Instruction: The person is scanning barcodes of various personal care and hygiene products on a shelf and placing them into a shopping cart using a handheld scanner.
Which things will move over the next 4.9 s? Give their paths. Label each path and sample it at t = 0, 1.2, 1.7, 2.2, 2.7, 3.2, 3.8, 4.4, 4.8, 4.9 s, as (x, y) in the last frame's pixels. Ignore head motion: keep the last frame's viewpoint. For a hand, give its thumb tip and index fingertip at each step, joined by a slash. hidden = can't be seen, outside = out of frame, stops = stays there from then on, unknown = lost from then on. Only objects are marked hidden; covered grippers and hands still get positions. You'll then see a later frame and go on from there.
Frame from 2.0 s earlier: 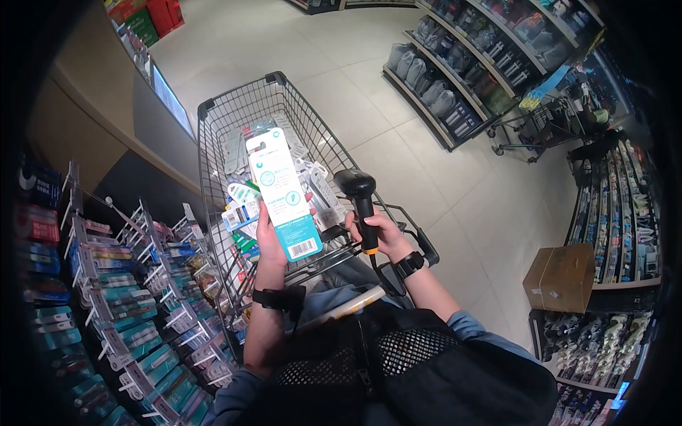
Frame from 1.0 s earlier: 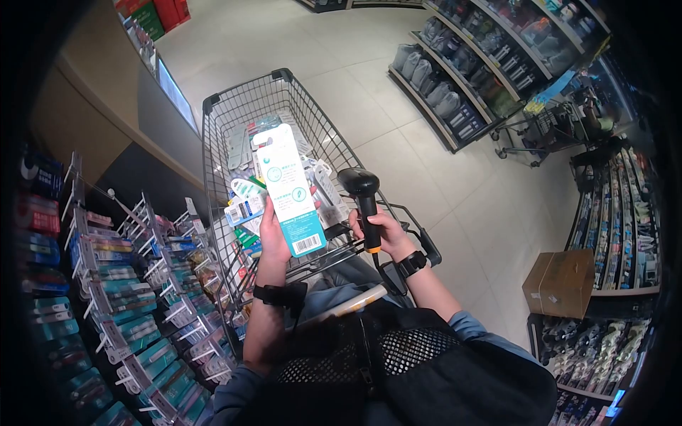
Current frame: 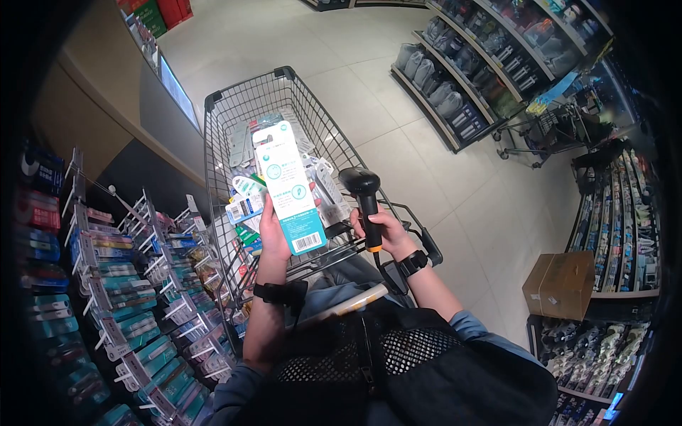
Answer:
white and teal toothbrush pack: (289, 189) (289, 188) (289, 188) (290, 187) (271, 187) (267, 186) (271, 186) (286, 205) (284, 200) (282, 193)
black handheld barcode scanner: hidden (364, 196) (364, 197) (359, 200) (342, 237) (342, 242) (339, 243) (338, 239) stops
left hand: (266, 194)/(296, 180) (268, 193)/(298, 178) (267, 193)/(298, 180) (269, 193)/(292, 178) (246, 199)/(264, 180) (244, 198)/(261, 180) (244, 197)/(262, 179) (273, 203)/(281, 193) (278, 209)/(273, 198) (278, 207)/(268, 196)

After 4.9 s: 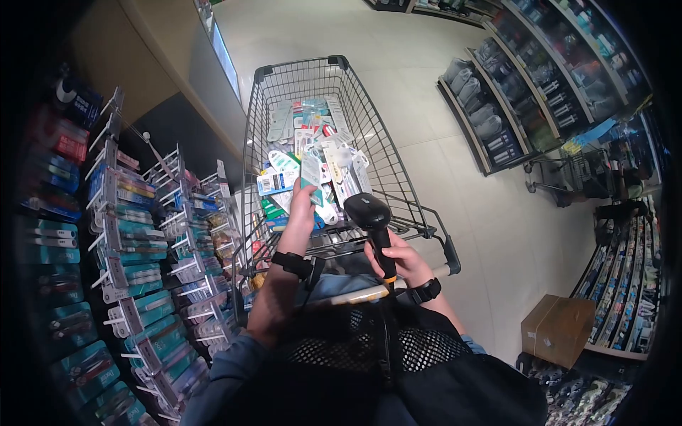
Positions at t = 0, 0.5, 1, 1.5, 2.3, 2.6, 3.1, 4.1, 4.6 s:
white and teal toothbrush pack: (312, 178) (313, 116) stops
blue twin toothbrush pack with white back: (136, 190) (136, 190) (136, 190) (136, 190) (131, 194) (138, 183) (149, 184) (312, 106) (307, 108)
black handheld barcode scanner: (373, 225) (377, 214) (367, 191) (369, 147) (375, 109) stops
left hand: (313, 188)/(304, 176) (291, 219)/(295, 210) (282, 259)/(283, 261) (285, 214)/(283, 217) (138, 194)/(125, 205) (130, 182)/(121, 190) (130, 185)/(128, 186) (299, 93)/(307, 89) (301, 110)/(298, 93)
right hand: (385, 250)/(368, 229) (388, 234)/(370, 218) (378, 206)/(361, 195) (376, 152)/(365, 156) (376, 113)/(372, 117) (378, 105)/(373, 110) stops

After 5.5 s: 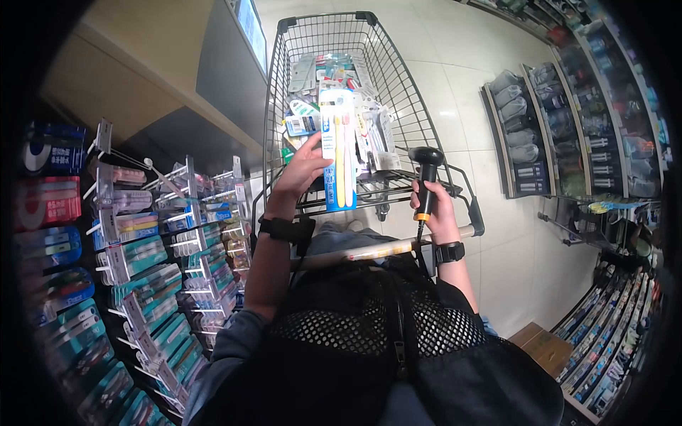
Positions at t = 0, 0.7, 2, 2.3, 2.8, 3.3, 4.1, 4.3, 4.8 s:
blue twin toothbrush pack with white back: (338, 149) (331, 147) (328, 149) (326, 147) (296, 152) (303, 147) stops
left hand: (331, 161)/(329, 132) (322, 157)/(322, 133) (314, 151)/(317, 134) (314, 152)/(318, 133) (288, 134)/(309, 131) (278, 126)/(323, 125) (281, 125)/(326, 122) stops

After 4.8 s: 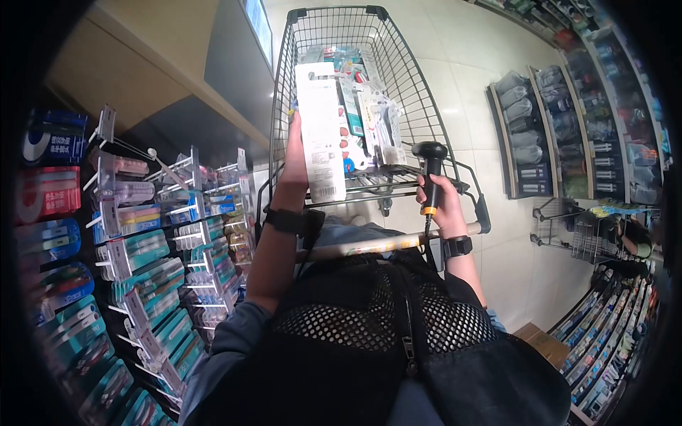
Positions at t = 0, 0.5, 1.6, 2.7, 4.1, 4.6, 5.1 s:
blue twin toothbrush pack with white back: (322, 133) (325, 133) (322, 133) (325, 132) (323, 126) (322, 121) (327, 117)

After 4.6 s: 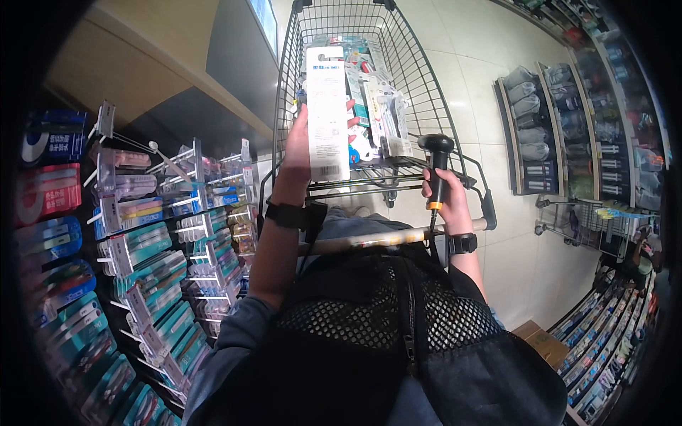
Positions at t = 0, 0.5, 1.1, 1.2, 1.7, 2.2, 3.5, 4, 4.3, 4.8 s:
blue twin toothbrush pack with white back: (327, 114) (332, 109) (324, 104) (324, 105) (323, 105) (326, 112) (352, 111) stops
black handheld barcode scanner: (438, 160) (437, 159) (403, 183) (400, 185) (392, 192) (408, 180) (476, 171) (474, 152) (481, 135) (539, 138)
wire shopping cart: (355, 108) (355, 108) (355, 108) (355, 108) (355, 108) (355, 108) (369, 106) (380, 85) (397, 69) (468, 61)
left hand: (304, 103)/(337, 96) (310, 105)/(344, 101) (304, 104)/(336, 94) (304, 104)/(335, 94) (302, 104)/(332, 93) (309, 107)/(334, 97) (301, 245)/(298, 231) (301, 206)/(293, 201) (302, 170)/(298, 162) (386, 122)/(388, 106)
right hand: (438, 170)/(433, 168) (441, 164)/(432, 168) (420, 205)/(398, 186) (417, 207)/(394, 189) (411, 213)/(386, 194) (421, 198)/(399, 182) (476, 174)/(469, 172) (472, 152)/(467, 153) (480, 135)/(474, 137) (542, 135)/(526, 137)

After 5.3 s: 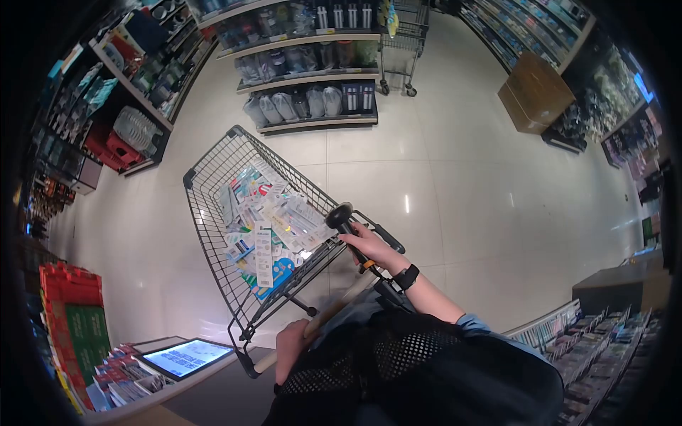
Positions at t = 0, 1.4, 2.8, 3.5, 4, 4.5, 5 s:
black handheld barcode scanner: (344, 226) (444, 185) (499, 280) (495, 317) (497, 339) (488, 368) (487, 384)
wire shopping cart: (274, 228) (394, 140) (486, 214) (497, 254) (499, 275) (504, 286) (504, 286)
left hand: (322, 332)/(310, 329) (349, 205)/(340, 199) (412, 176)/(403, 174) (429, 192)/(416, 181) (438, 214)/(429, 209) (497, 297)/(493, 298) (485, 351)/(483, 356)
right hand: (341, 237)/(342, 231) (440, 181)/(436, 188) (490, 270)/(496, 282) (487, 302)/(493, 315) (488, 328)/(493, 337) (484, 348)/(484, 369) (482, 364)/(480, 380)

